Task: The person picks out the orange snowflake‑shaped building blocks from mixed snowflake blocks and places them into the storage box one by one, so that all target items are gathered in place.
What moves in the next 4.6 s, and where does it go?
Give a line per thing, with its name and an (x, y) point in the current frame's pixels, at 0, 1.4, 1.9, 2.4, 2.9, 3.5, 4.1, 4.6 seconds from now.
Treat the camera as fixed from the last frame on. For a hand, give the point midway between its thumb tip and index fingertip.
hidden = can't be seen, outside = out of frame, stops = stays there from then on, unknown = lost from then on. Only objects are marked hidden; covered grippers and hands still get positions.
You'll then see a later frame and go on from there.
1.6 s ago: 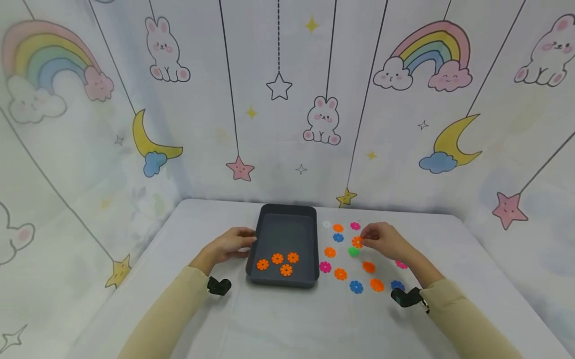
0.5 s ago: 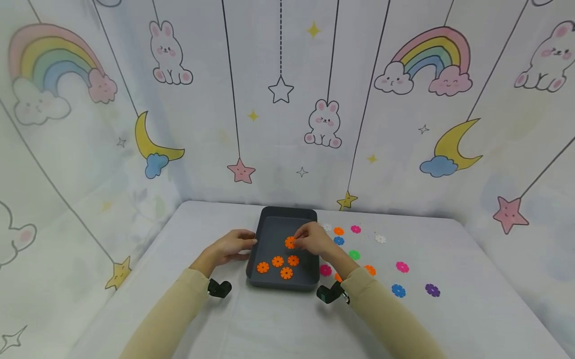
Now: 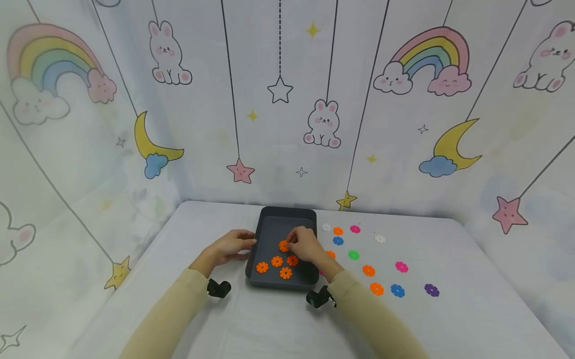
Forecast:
right hand: (289, 245) (293, 245) (325, 235) (340, 228) (342, 231) (343, 230) (342, 226) (332, 228)

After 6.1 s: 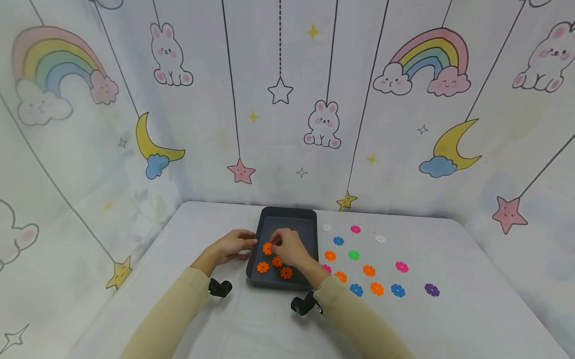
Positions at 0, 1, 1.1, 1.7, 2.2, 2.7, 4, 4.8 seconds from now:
orange snowflake block: (369, 270) (369, 270) (369, 270) (369, 270) (369, 270) (369, 270) (369, 269) (337, 246)
right hand: (271, 246) (270, 249) (270, 250) (274, 248) (298, 246) (340, 250) (374, 271) (342, 246)

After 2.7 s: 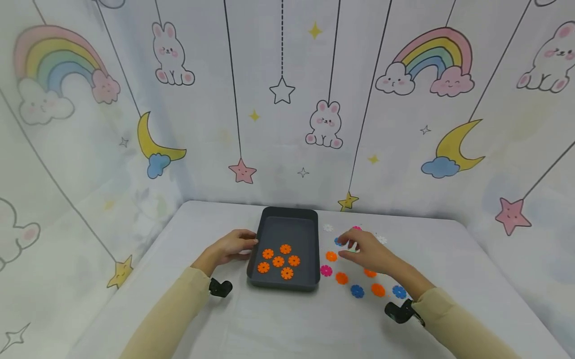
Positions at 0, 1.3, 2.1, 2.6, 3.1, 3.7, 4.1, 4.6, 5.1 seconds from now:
orange snowflake block: (370, 273) (370, 270) (338, 247) (311, 239) (300, 244) stops
right hand: (342, 251) (375, 272) (343, 246) (315, 239) (303, 242) (301, 245) (301, 244) (317, 242) (359, 255)

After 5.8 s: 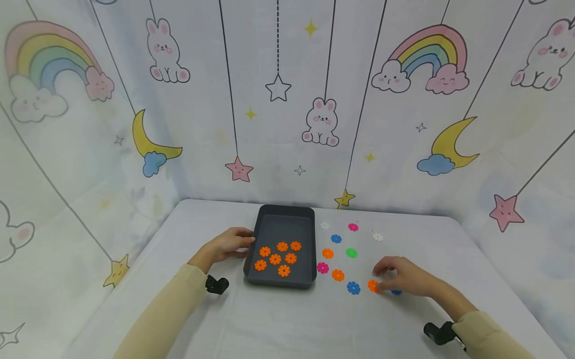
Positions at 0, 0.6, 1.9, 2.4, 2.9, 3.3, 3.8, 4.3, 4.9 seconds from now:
orange snowflake block: (374, 286) (374, 284) (328, 250) (294, 236) (276, 230) (269, 236) stops
right hand: (376, 282) (377, 286) (332, 248) (300, 235) (278, 229) (273, 235) (273, 238) (282, 227) (325, 232)

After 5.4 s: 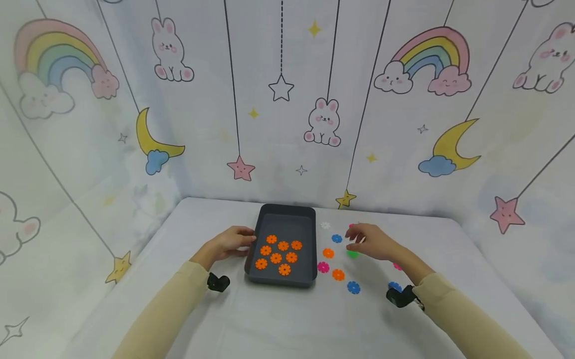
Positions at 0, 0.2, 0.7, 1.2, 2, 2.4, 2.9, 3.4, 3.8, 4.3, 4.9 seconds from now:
orange snowflake block: (338, 274) (338, 274) (338, 274) (337, 275) (328, 252) (309, 228) (291, 219) (289, 226) (285, 232) stops
right hand: (348, 245) (351, 251) (345, 270) (341, 277) (333, 251) (314, 228) (296, 218) (293, 224) (289, 232) (287, 235) (289, 226)

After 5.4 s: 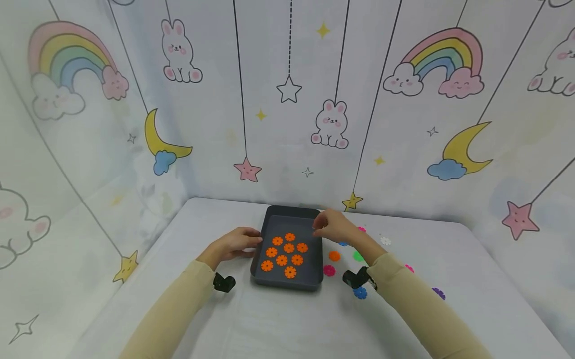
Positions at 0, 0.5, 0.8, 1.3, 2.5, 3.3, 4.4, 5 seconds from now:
orange snowflake block: (334, 256) (334, 256) (334, 256) (335, 256) (336, 247) (305, 229) (303, 234) (302, 235)
right hand: (315, 232) (337, 249) (342, 254) (339, 258) (341, 247) (310, 228) (306, 232) (304, 234)

